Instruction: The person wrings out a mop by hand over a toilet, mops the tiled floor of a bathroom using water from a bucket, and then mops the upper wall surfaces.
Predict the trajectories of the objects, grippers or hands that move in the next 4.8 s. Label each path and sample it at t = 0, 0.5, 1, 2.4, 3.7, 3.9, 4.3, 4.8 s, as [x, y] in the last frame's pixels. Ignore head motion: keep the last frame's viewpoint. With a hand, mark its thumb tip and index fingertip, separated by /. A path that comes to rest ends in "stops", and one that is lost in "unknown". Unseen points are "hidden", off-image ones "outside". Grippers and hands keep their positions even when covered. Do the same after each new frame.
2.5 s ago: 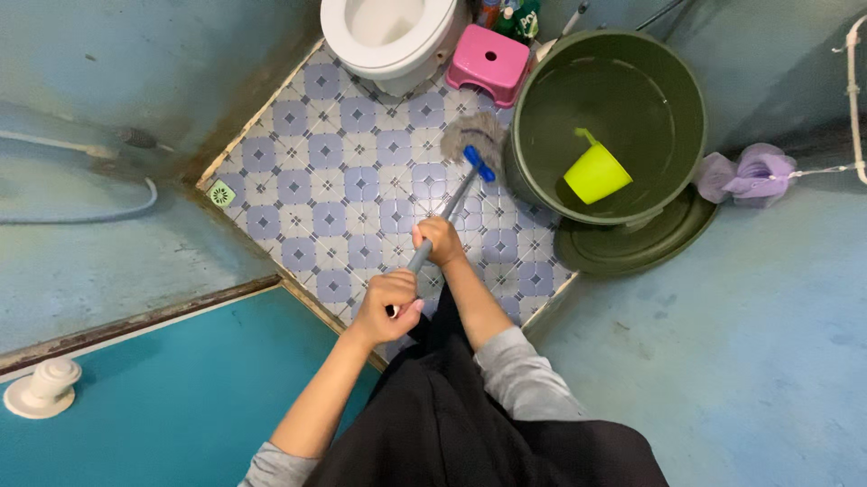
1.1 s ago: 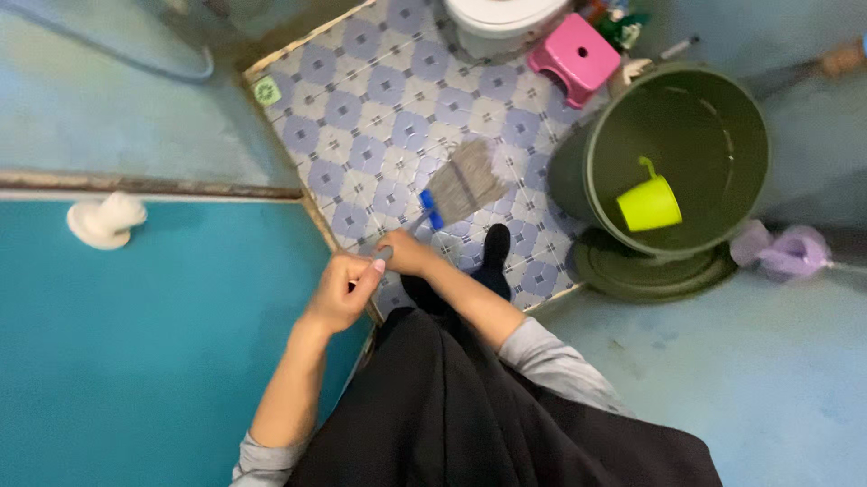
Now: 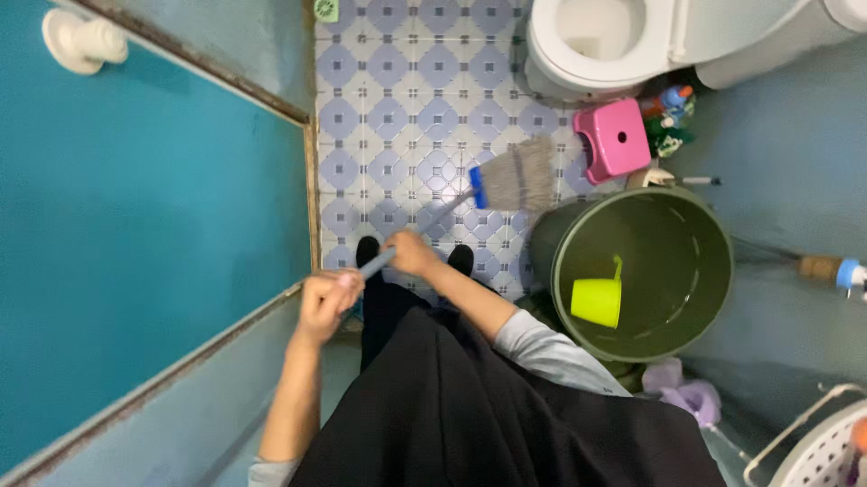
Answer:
string mop with grey handle and blue clamp: [477, 189] [414, 201] [494, 124] [396, 77] outside outside [349, 66] [362, 36]
left hand: [345, 277]/[333, 307] [319, 352]/[301, 365] [399, 253]/[392, 259] [311, 212]/[310, 220] [355, 150]/[365, 158] [386, 96]/[396, 117] [321, 204]/[342, 237] [367, 218]/[383, 219]
right hand: [388, 257]/[385, 254] [353, 293]/[358, 289] [427, 211]/[430, 208] [356, 192]/[356, 180] [388, 124]/[389, 122] [409, 96]/[404, 91] [369, 206]/[367, 204] [391, 183]/[394, 178]

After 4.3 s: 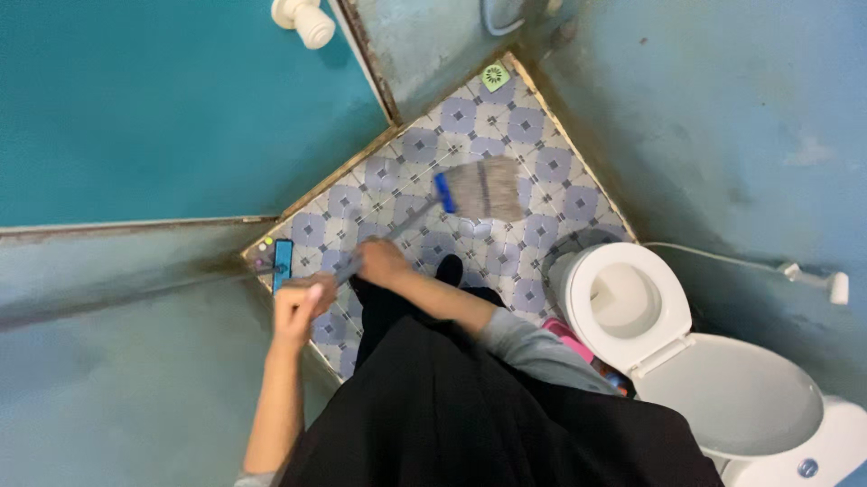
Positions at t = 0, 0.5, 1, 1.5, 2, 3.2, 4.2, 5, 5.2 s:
string mop with grey handle and blue clamp: [443, 195] [474, 179] [477, 192] [355, 284] [418, 179] [399, 406] [433, 291] [535, 337] [466, 286]
left hand: [317, 289]/[306, 314] [341, 297]/[352, 303] [364, 311]/[355, 336] [284, 457]/[306, 463] [352, 361]/[380, 374] outside [595, 357]/[623, 343] [704, 354]/[727, 339] [614, 320]/[638, 309]
right hand: [358, 268]/[358, 263] [389, 266]/[395, 264] [402, 278]/[400, 272] [343, 374]/[344, 368] [405, 297]/[403, 290] [476, 438]/[473, 440] [538, 295]/[538, 301] [618, 319]/[610, 314] [550, 277]/[548, 282]

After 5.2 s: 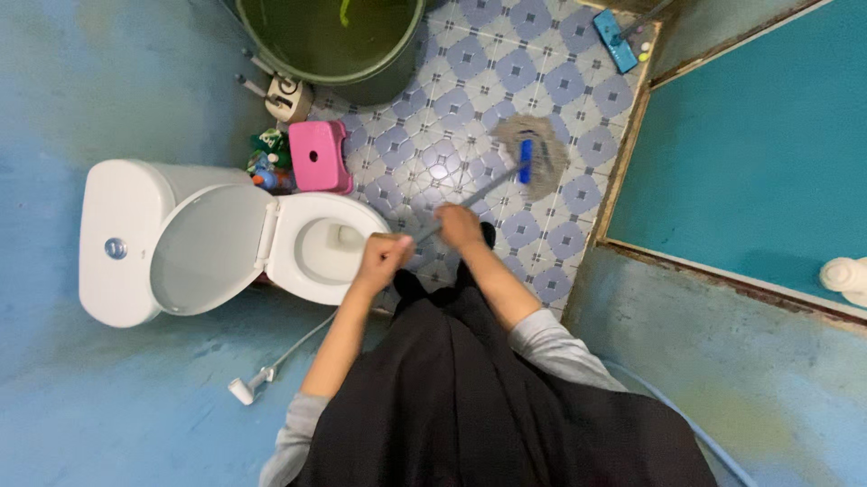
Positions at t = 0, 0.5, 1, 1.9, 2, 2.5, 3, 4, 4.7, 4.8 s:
string mop with grey handle and blue clamp: [523, 164] [516, 159] [362, 213] [473, 188] [459, 204] [406, 335] [416, 318] [482, 142] [467, 190] [478, 169]
left hand: [408, 237]/[392, 259] [418, 209]/[399, 239] [424, 242]/[394, 257] [407, 286]/[407, 315] [406, 300]/[403, 333] [415, 400]/[420, 435] [480, 405]/[468, 434] [487, 265]/[493, 289] [425, 367]/[448, 383] [427, 343]/[450, 360]
right hand: [438, 226]/[435, 220] [436, 208]/[436, 207] [376, 230]/[368, 232] [437, 257]/[435, 252] [428, 273]/[432, 267] [420, 375]/[415, 364] [448, 362]/[443, 359] [486, 224]/[477, 221] [452, 306]/[447, 296] [456, 288]/[451, 277]

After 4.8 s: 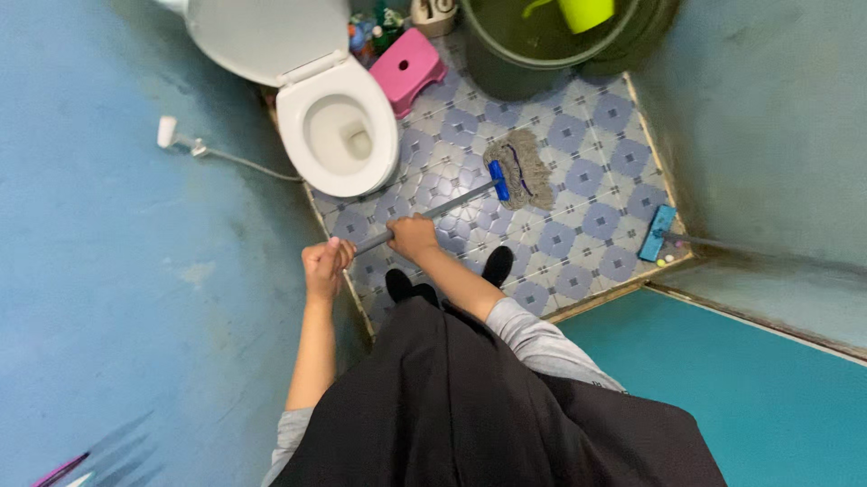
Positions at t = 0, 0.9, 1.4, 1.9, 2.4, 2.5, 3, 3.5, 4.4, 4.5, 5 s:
string mop with grey handle and blue clamp: [496, 181] [611, 131] [456, 176] [481, 134] [506, 195] [515, 192] [599, 147] [611, 128] [350, 256] [369, 241] [533, 161]
left hand: [332, 240]/[332, 270] [506, 205]/[490, 226] [348, 287]/[360, 314] [390, 272]/[402, 294] [379, 243]/[380, 280] [415, 245]/[410, 278] [559, 232]/[533, 243] [556, 239]/[532, 253] [426, 304]/[404, 314] [433, 305]/[410, 313] [524, 249]/[494, 247]
right hand: [390, 242]/[396, 232] [512, 198]/[510, 191] [390, 265]/[391, 258] [420, 242]/[420, 236] [416, 247]/[421, 241] [428, 238]/[436, 235] [534, 202]/[536, 204] [531, 212]/[532, 208] [378, 286]/[378, 281] [384, 279]/[384, 273] [474, 208]/[483, 206]

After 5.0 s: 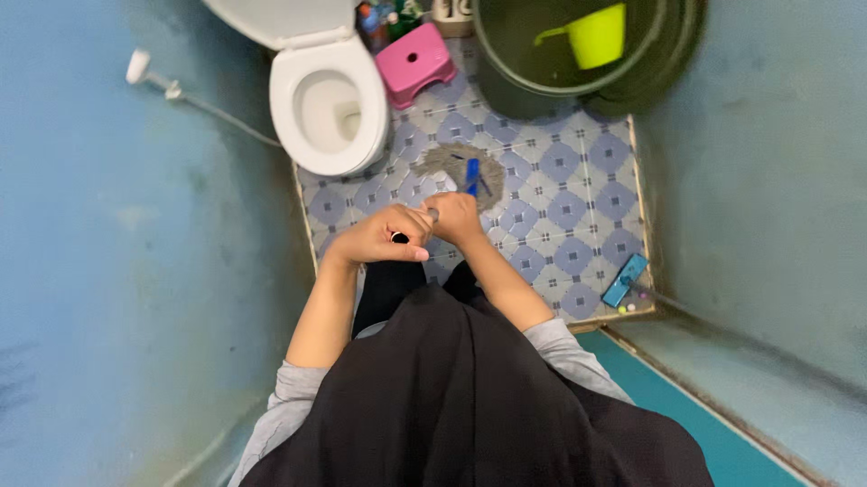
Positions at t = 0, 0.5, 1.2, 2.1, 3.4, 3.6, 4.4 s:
string mop with grey handle and blue clamp: [471, 179] [626, 135] [604, 159] [491, 262] [386, 276] [340, 282] [579, 298]
left hand: [425, 261]/[399, 252] [513, 169]/[494, 163] [589, 107]/[566, 104] [534, 209]/[523, 200] [525, 228]/[512, 207] [460, 246]/[453, 224] [766, 182]/[728, 160]
right hand: [417, 212]/[428, 213] [526, 167]/[525, 161] [547, 124]/[550, 131] [504, 196]/[509, 203] [472, 214]/[474, 223] [420, 235]/[424, 243] [636, 183]/[636, 191]

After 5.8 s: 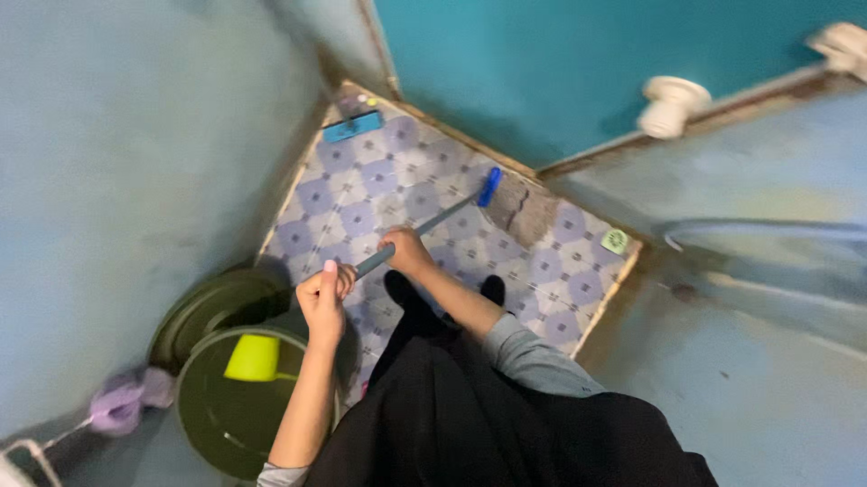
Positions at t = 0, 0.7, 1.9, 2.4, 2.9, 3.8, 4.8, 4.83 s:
string mop with grey handle and blue clamp: [488, 189] [438, 159] [408, 235] [233, 264] [355, 215] [380, 326] [191, 136] [193, 133]
left hand: [328, 265]/[334, 296] [274, 246]/[296, 280] [270, 324]/[289, 355] [250, 361]/[246, 388] [285, 326]/[314, 347] outside [306, 301]/[293, 297] [303, 295]/[290, 290]
right hand: [381, 249]/[384, 249] [350, 237]/[355, 238] [350, 304]/[353, 299] [271, 334]/[282, 326] [343, 294]/[345, 290] [343, 242]/[347, 250] [21, 19]/outside [29, 18]/outside

